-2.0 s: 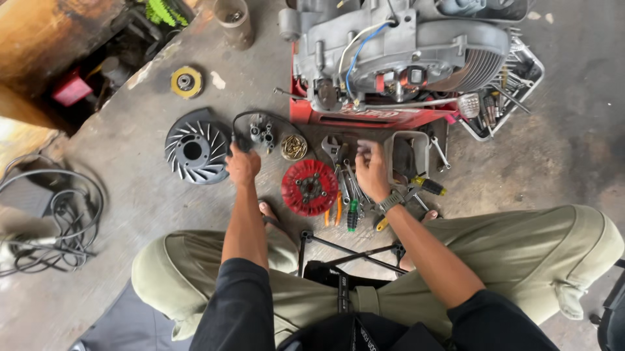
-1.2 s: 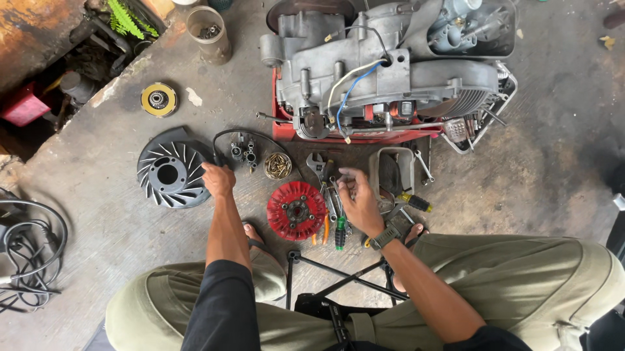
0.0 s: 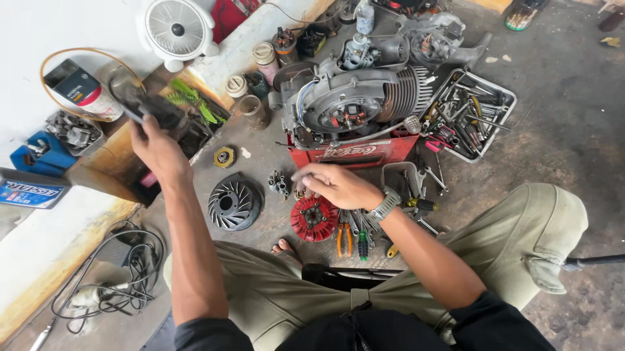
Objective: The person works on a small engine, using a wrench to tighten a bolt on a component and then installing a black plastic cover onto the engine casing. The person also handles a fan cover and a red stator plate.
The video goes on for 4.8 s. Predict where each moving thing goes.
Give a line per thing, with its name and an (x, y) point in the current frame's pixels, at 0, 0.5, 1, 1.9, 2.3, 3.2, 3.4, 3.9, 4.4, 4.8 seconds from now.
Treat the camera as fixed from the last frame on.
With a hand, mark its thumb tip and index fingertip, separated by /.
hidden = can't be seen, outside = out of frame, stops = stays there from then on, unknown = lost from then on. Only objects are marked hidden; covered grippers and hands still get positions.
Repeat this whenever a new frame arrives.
black ignition coil with cable: (154, 111) (248, 117) (296, 99) (291, 92) (294, 92) (294, 94) (302, 90) stops
left hand: (145, 106)/(127, 104) (232, 120)/(236, 104) (303, 106)/(296, 94) (305, 99)/(302, 89) (303, 98)/(303, 87) (297, 107)/(290, 81) (262, 109)/(267, 105) (335, 154)/(345, 155) (338, 161)/(342, 165) (342, 162)/(349, 162)
right hand: (305, 180)/(293, 182) (389, 66)/(347, 52) (463, 14)/(420, 21) (411, 36)/(405, 44) (415, 56)/(412, 66) (417, 97)/(426, 79) (408, 109)/(406, 105) (411, 147)/(397, 148) (382, 211)/(382, 210) (382, 214)/(384, 216)

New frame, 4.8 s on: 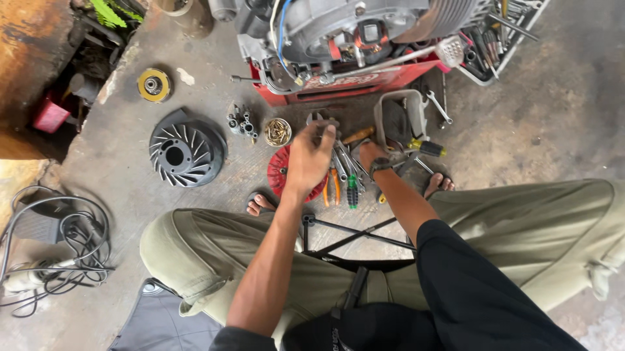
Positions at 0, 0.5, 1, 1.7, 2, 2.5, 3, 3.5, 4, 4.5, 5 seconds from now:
small metal bolt with nut: hidden hidden (395, 146) (380, 170) stops
left hand: (329, 129)/(337, 125) (329, 132)/(334, 125) (356, 153)/(361, 139) (378, 175)/(379, 166) (378, 176)/(380, 169) (377, 173)/(378, 168) (378, 174)/(380, 169) (378, 174)/(380, 167) (376, 172)/(377, 164) stops
right hand: (364, 153)/(366, 154) (350, 163)/(354, 160) (403, 149)/(401, 132) (386, 174)/(389, 169) (394, 168)/(386, 164) (392, 174)/(388, 164) (396, 170)/(386, 166) (393, 169)/(385, 172) (394, 174)/(385, 166) stops

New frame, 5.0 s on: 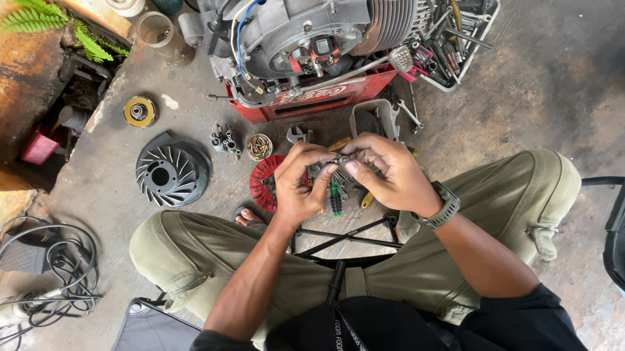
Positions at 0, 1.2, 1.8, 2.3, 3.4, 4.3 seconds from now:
left hand: (335, 161)/(335, 156) (340, 168)/(337, 162) (324, 162)/(335, 166) (319, 153)/(328, 176) (321, 162)/(336, 176) (333, 167)/(335, 154)
right hand: (353, 164)/(344, 158) (347, 164)/(342, 168) (340, 163)/(337, 165) (339, 163)/(333, 162) (347, 162)/(337, 168) (352, 156)/(339, 160)

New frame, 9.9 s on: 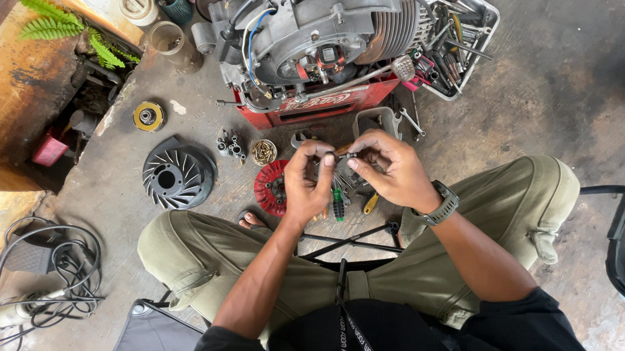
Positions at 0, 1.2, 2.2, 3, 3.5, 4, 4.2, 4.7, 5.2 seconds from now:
left hand: (327, 155)/(332, 150) (343, 160)/(341, 155) (344, 161)/(341, 157) (347, 162)/(343, 157) (331, 158)/(340, 157) (343, 162)/(341, 161) (328, 155)/(339, 160) (344, 164)/(342, 161) (349, 166)/(346, 160)

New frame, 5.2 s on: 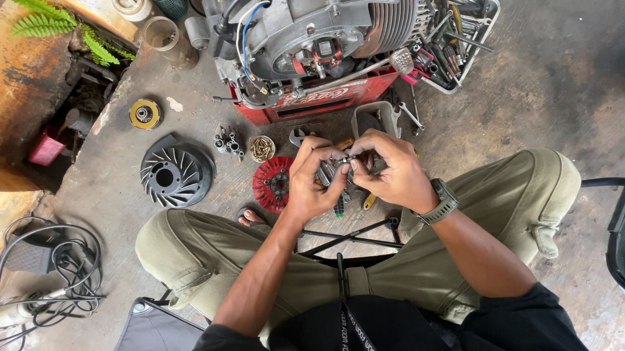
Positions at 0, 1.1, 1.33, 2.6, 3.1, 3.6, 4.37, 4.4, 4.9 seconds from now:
right hand: (353, 159)/(352, 154) (352, 157)/(352, 151) (352, 155)/(351, 151) (353, 156)/(353, 150) (359, 150)/(350, 158) (350, 157)/(353, 163) (354, 148)/(359, 167) (356, 147)/(361, 167) (347, 160)/(343, 158)

